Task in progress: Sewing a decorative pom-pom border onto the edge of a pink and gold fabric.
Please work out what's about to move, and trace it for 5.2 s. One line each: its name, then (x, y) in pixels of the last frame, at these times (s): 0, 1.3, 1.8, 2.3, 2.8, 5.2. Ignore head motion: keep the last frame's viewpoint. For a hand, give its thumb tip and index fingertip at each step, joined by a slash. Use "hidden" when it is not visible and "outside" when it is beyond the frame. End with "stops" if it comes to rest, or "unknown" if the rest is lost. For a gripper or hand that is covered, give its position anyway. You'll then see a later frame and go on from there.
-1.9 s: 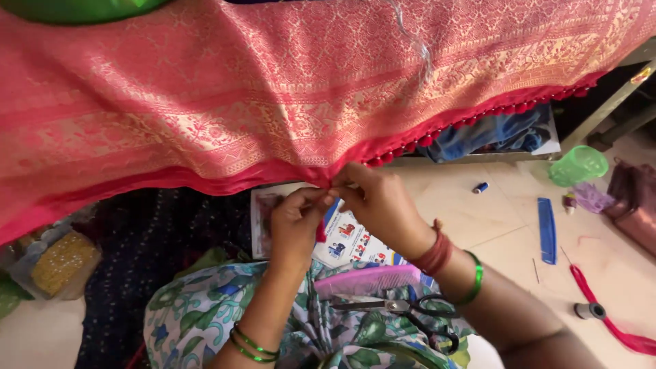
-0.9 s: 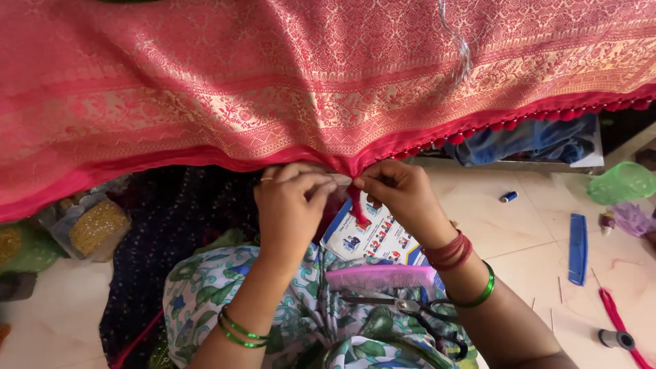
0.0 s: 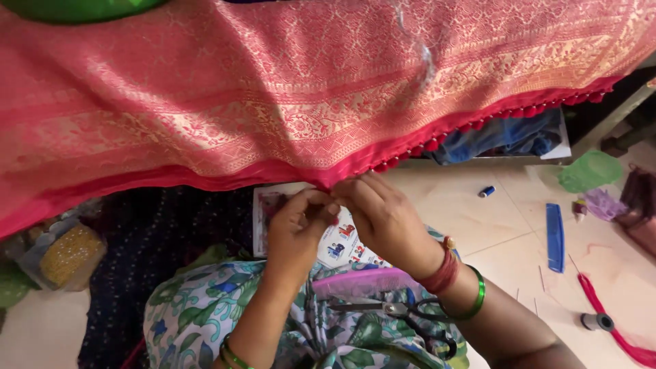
red thread bundle: (334, 215) hidden (344, 224) (327, 213) hidden hidden
thin silver thread strand: hidden (339, 202) (345, 190) (337, 194) (345, 197) hidden
left hand: (335, 207)/(333, 207) (348, 221)/(343, 210) (327, 199)/(330, 189) (323, 193)/(318, 196) (339, 205)/(337, 197) (346, 203)/(342, 200)
right hand: (347, 206)/(337, 193) (349, 207)/(348, 203) (360, 192)/(358, 184) (366, 201)/(344, 192) (354, 203)/(352, 194) unknown

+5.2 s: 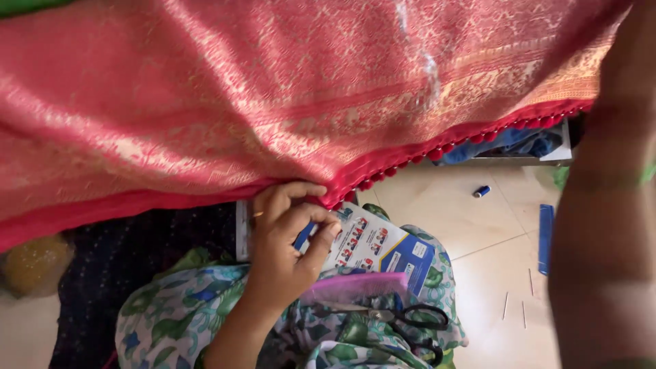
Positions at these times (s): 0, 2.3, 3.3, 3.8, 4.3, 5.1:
pink and gold fabric: (287, 94) (275, 91) (275, 91) (261, 89) (262, 77) (267, 92)
black-handled scissors: (387, 316) (387, 316) (438, 321) (399, 230) (428, 193) (383, 175)
red thread bundle: hidden hidden hidden (317, 224) (318, 212) (318, 196)
thin silver thread strand: hidden (316, 205) (320, 178) (311, 190) hidden hidden
left hand: (335, 225)/(331, 221) (311, 223)/(309, 221) (316, 187)/(310, 181) (303, 197)/(299, 199) (314, 176)/(322, 177) (315, 187)/(325, 189)

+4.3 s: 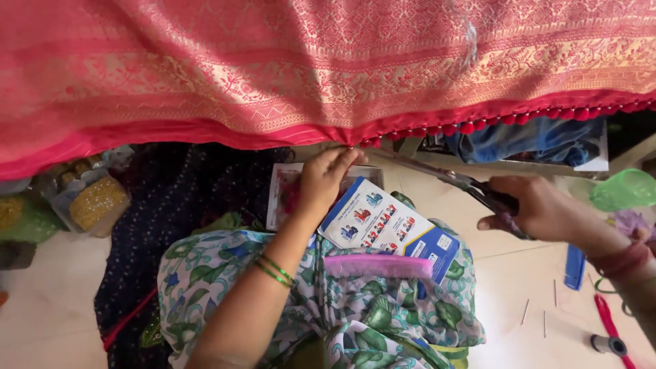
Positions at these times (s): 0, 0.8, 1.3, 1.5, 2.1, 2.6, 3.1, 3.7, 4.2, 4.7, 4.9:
pink and gold fabric: (323, 49) (325, 63) (325, 63) (325, 63) (325, 63) (325, 63) (325, 63) (325, 54) (332, 56) (327, 55) (328, 54)
black-handled scissors: (461, 181) (417, 160) (401, 295) (402, 277) stops
red thread bundle: (353, 186) (354, 173) (308, 262) (304, 258) hidden hidden hidden hidden hidden hidden hidden
left hand: (353, 153)/(360, 156) (352, 164)/(361, 167) (297, 272)/(307, 278) (282, 268)/(294, 273) (293, 197)/(286, 192) (340, 210)/(352, 191) (380, 217)/(389, 172) (364, 154)/(369, 152) (342, 163)/(348, 168) (349, 183)/(353, 175) (350, 183)/(354, 175)
right hand: (475, 226)/(497, 202) (440, 197)/(453, 178) (436, 294)/(426, 287) (363, 233)/(355, 228) (369, 171)/(371, 171) (361, 184)/(361, 178) (384, 180)/(387, 174) (440, 170)/(435, 164) (386, 183)/(385, 183) (372, 187)/(366, 190) (374, 188)/(366, 186)

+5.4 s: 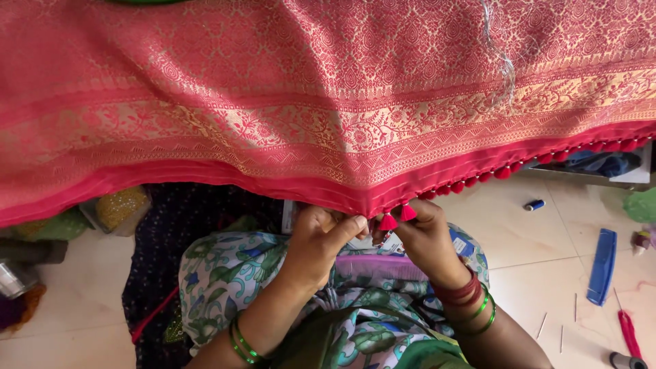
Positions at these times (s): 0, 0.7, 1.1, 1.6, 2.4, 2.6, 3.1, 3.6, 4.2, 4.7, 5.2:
red thread bundle: hidden hidden (379, 223) (376, 222) (407, 173) (422, 184) (361, 226) (368, 241) (359, 230) (359, 228) (349, 225)
sewing needle: hidden hidden hidden (415, 189) (496, 137) hidden hidden hidden (354, 269) stops
left hand: (360, 222)/(364, 219) (368, 212)/(379, 224) (370, 209)/(381, 215) (364, 208)/(379, 212) (360, 194)/(374, 202) (367, 217)/(370, 208) (360, 224)/(370, 234) (343, 216)/(344, 204) (366, 193)/(374, 184) (365, 193)/(376, 194) (364, 193)/(374, 198)
right hand: (383, 220)/(377, 219) (382, 228)/(380, 217) (395, 215)/(398, 210) (418, 191)/(424, 191) (510, 124)/(525, 128) (542, 150)/(558, 148) (400, 261)/(375, 254) (372, 215)/(361, 221) (393, 262)/(390, 248) (380, 226)/(376, 218) (388, 239)/(385, 231)

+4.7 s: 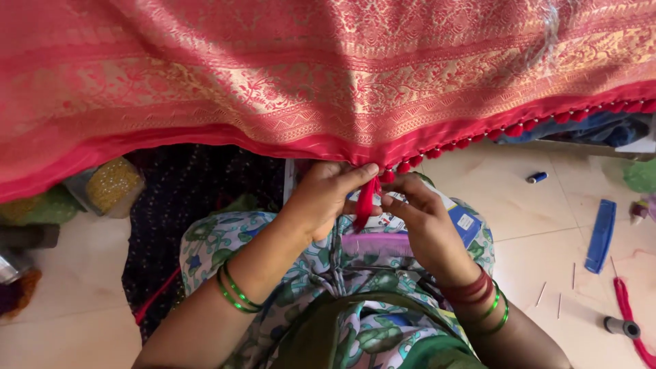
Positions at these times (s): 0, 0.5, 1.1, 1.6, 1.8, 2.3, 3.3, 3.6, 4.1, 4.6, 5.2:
pink and gold fabric: (348, 64) (345, 66) (346, 64) (345, 66) (343, 63) (337, 62) (344, 74) (353, 71) (350, 62) (342, 51) (342, 50)
pink comb: (387, 244) (387, 244) (387, 244) (387, 244) (387, 244) (387, 244) (387, 244) (387, 244) (385, 251) (439, 171) (432, 202)
red thread bundle: (364, 203) (353, 200) (358, 198) (354, 198) (357, 196) (355, 202) (370, 194) (368, 182) (368, 189) (354, 191) (361, 193)
left hand: (370, 166)/(381, 168) (368, 167)/(379, 172) (371, 165)/(381, 166) (366, 165)/(375, 169) (365, 167)/(368, 172) (358, 165)/(367, 165) (368, 184)/(353, 172) (374, 166)/(370, 167) (377, 163)/(380, 163) (366, 166)/(371, 169) (364, 166)/(368, 165)
right hand: (385, 201)/(380, 192) (394, 213)/(390, 205) (380, 202)/(381, 192) (401, 218)/(398, 214) (405, 232)/(403, 228) (510, 243)/(516, 233) (376, 179)/(366, 184) (386, 213)/(384, 196) (405, 252)/(385, 236) (433, 194)/(399, 187) (432, 203)/(401, 196)

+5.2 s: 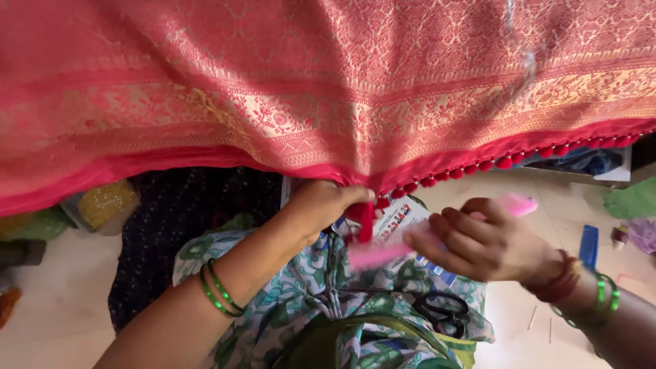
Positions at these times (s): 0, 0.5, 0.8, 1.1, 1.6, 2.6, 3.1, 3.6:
pink and gold fabric: (351, 84) (345, 91) (348, 90) (352, 91) (365, 100) (354, 93) (349, 92) (369, 101)
pink comb: (441, 234) (437, 240) (429, 226) (401, 274) (403, 280) stops
red thread bundle: (364, 219) (360, 223) (360, 218) (365, 225) (375, 232) (364, 235) (367, 216) (378, 229)
left hand: (368, 192)/(371, 192) (366, 193)/(369, 190) (366, 194)/(369, 187) (370, 194)/(372, 184) (382, 201)/(378, 188) (364, 228)/(367, 228) (363, 204)/(365, 206) (380, 213)/(380, 215)
right hand: (434, 232)/(406, 225) (424, 232)/(400, 234) (420, 237)/(396, 231) (403, 290)/(383, 273) (386, 227)/(391, 220) (369, 206)/(366, 221) (370, 215)/(370, 198) (378, 215)/(373, 213)

